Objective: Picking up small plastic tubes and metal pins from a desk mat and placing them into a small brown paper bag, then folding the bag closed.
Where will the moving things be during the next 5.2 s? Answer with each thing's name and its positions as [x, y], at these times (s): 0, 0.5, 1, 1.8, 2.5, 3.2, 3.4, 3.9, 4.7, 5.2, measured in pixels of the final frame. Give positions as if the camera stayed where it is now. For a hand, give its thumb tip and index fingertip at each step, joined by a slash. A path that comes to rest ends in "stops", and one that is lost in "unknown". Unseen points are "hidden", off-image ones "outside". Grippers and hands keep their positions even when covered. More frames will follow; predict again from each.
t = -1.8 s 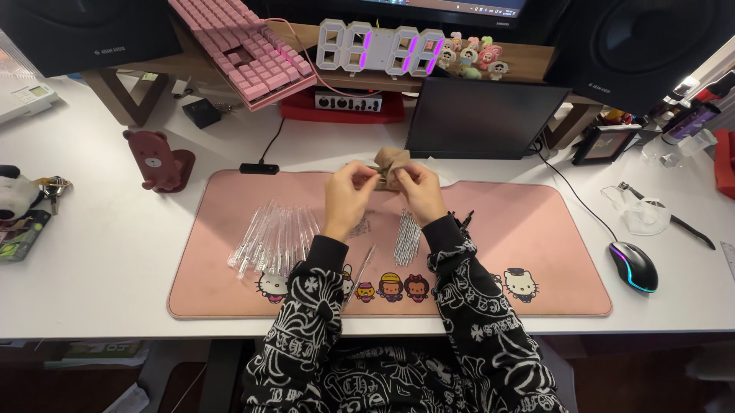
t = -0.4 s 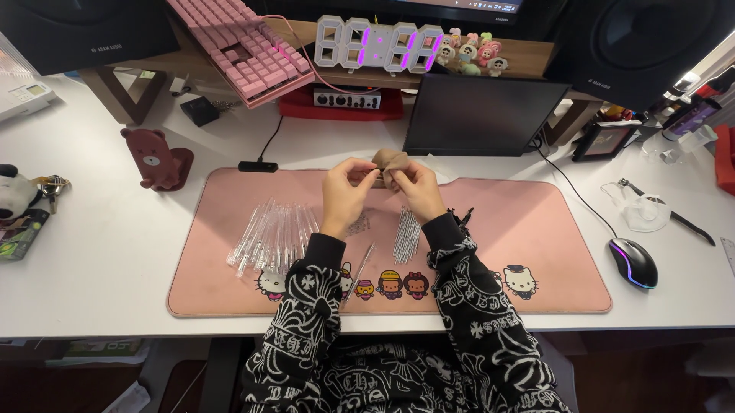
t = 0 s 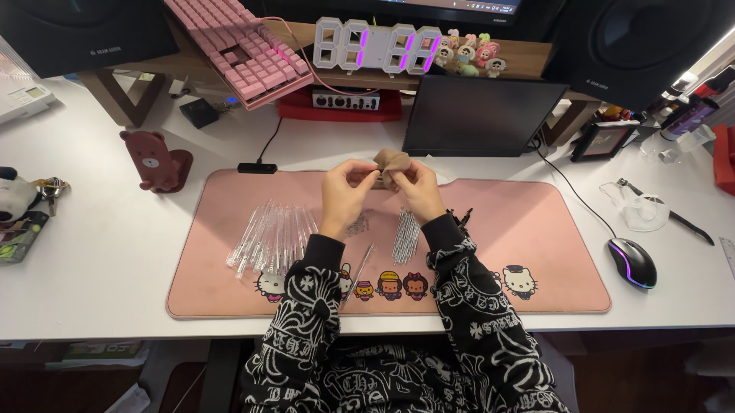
left hand: [379, 173]/[376, 167] [382, 169]/[376, 161] [382, 169]/[377, 163] [386, 172]/[382, 174] [384, 173]/[388, 189] [385, 173]/[386, 185] [384, 173]/[383, 180] stops

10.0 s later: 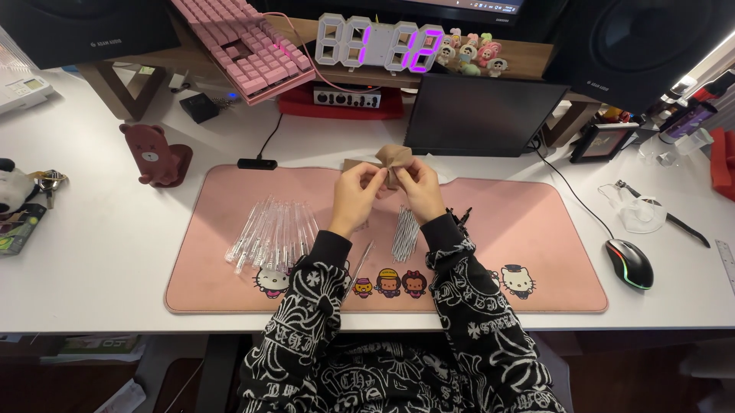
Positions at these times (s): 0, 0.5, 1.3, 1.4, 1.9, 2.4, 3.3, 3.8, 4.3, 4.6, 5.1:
left hand: [386, 170]/[386, 176] [380, 165]/[380, 172] [382, 165]/[381, 168] stops

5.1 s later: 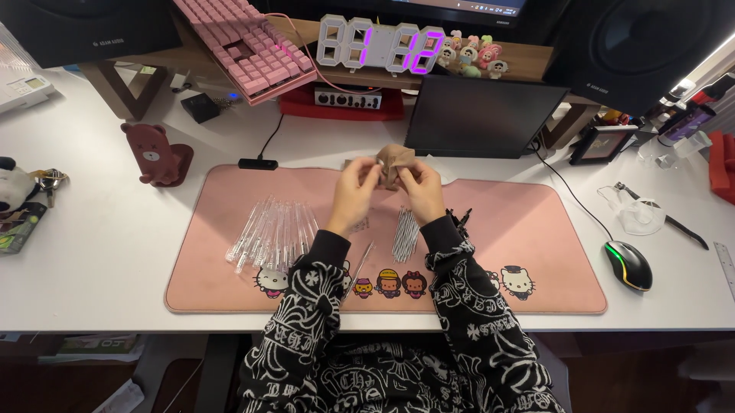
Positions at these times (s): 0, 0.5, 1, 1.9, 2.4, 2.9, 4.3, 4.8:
left hand: [380, 166]/[381, 165] [390, 174]/[389, 181] [386, 171]/[387, 188] [383, 170]/[385, 182] [387, 173]/[383, 177] [381, 167]/[384, 183] [381, 166]/[384, 175] [386, 173]/[384, 173]

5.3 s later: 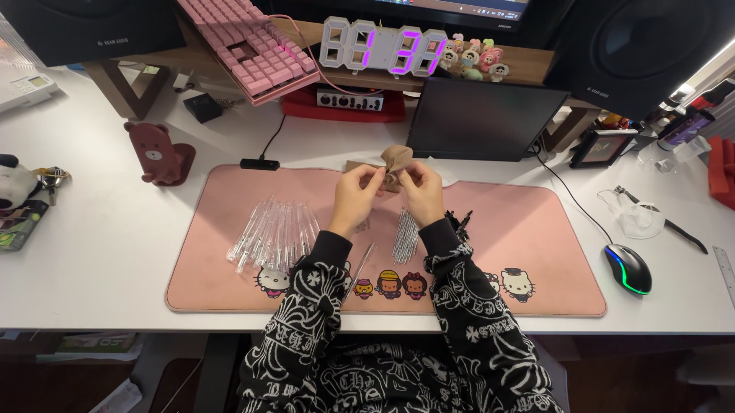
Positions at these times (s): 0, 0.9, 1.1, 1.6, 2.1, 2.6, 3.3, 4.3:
left hand: [385, 169]/[387, 176] [386, 171]/[382, 168] [389, 173]/[386, 171] [392, 177]/[388, 176] [378, 166]/[377, 164] [388, 182]/[387, 175] [383, 170]/[384, 169] [381, 170]/[382, 169]

